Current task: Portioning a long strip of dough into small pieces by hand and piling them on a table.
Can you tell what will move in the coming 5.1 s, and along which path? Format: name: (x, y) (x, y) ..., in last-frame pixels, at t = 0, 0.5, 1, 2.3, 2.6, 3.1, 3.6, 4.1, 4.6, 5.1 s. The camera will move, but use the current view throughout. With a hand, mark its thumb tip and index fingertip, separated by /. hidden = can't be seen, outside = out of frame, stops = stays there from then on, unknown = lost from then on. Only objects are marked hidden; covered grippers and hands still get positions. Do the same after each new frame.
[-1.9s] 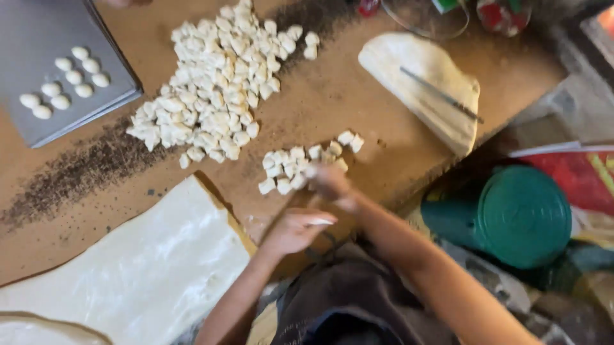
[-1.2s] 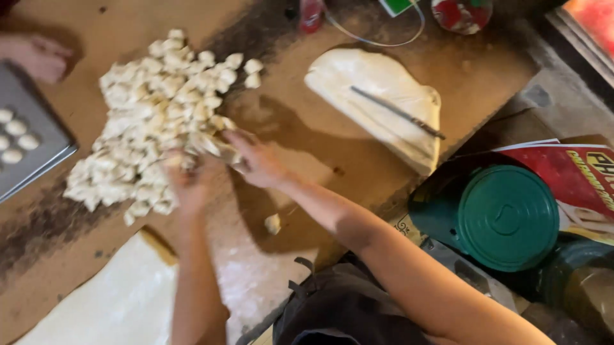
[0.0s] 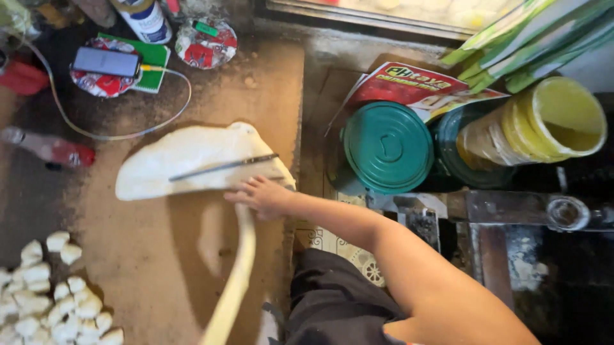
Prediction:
long dough strip: (236, 273) (212, 322) (265, 281) outside outside outside outside outside outside outside
right hand: (258, 213)/(229, 195) (212, 282)/(216, 264) (243, 311)/(232, 311) outside outside outside outside outside outside/(211, 328) (242, 333)/(231, 317)

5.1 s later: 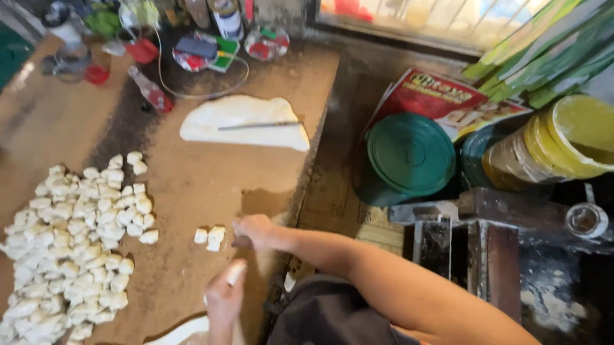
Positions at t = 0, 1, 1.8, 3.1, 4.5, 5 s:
long dough strip: (194, 327) (198, 323) (189, 329) (174, 332) (170, 326) (187, 316)
left hand: (239, 270)/(240, 262) (217, 273)/(216, 266) (226, 278)/(225, 276) (208, 293)/(206, 282) (198, 304)/(181, 286) (218, 286)/(219, 279)
right hand: (241, 250)/(235, 236) (205, 272)/(201, 261) (222, 249)/(220, 250) (207, 266)/(193, 254) (194, 294)/(180, 281) (209, 261)/(203, 250)

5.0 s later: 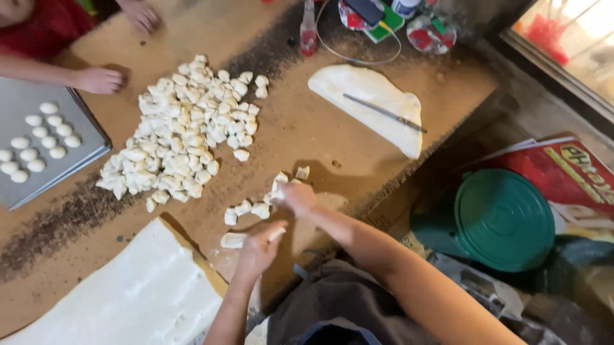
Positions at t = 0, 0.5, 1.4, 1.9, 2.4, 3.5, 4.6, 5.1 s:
long dough strip: (242, 240) (253, 233) (265, 235) (282, 232) (276, 208) (272, 201) hidden hidden
handful of dough pieces: (264, 201) (264, 201) (264, 201) (264, 201) (264, 201) (264, 201) (264, 201) (264, 157)
small dough scrap: hidden hidden hidden hidden hidden hidden (285, 205) (257, 206)
left hand: (276, 232)/(280, 226) (270, 226)/(269, 227) (268, 226)/(260, 199) (287, 226)/(288, 222) (277, 219)/(273, 222) (269, 215)/(270, 191) (300, 213)/(293, 210) (253, 157)/(250, 129)
right hand: (277, 205)/(277, 193) (257, 215)/(266, 205) (271, 213)/(272, 191) (279, 198)/(284, 187) (264, 207)/(270, 201) (269, 211)/(268, 201) (298, 198)/(293, 173) (266, 159)/(261, 132)

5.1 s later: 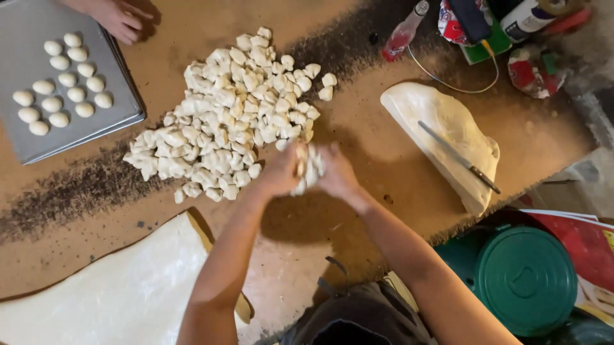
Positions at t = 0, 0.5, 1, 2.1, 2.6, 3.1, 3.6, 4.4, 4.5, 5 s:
red soda bottle: (404, 34) (404, 34) (404, 25) outside hidden hidden outside (411, 38) (405, 33) (406, 32)
small dough scrap: (293, 230) (265, 218) (292, 248) (302, 250) (305, 247) (307, 243) (310, 238) (336, 265) (340, 264) (369, 213)
left hand: (302, 177)/(306, 145) (283, 223)/(271, 207) (307, 248)/(297, 243) (317, 256)/(312, 249) (319, 253)/(312, 247) unknown
right hand: (311, 175)/(314, 144) (355, 98)/(362, 79) (380, 42)/(406, 23) outside unknown

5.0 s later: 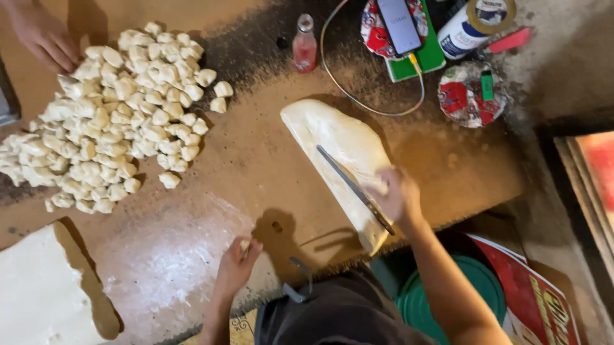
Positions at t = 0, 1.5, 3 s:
knife: (355, 189) (286, 242) (223, 190)
half-oval dough slab: (341, 168) (341, 168) (288, 180)
small dough scrap: (245, 246) (205, 203) hidden
left hand: (259, 245)/(255, 247) (217, 209)/(210, 202) (234, 202)/(228, 194)
right hand: (366, 187)/(377, 174) (276, 283)/(284, 291) (247, 220)/(234, 192)

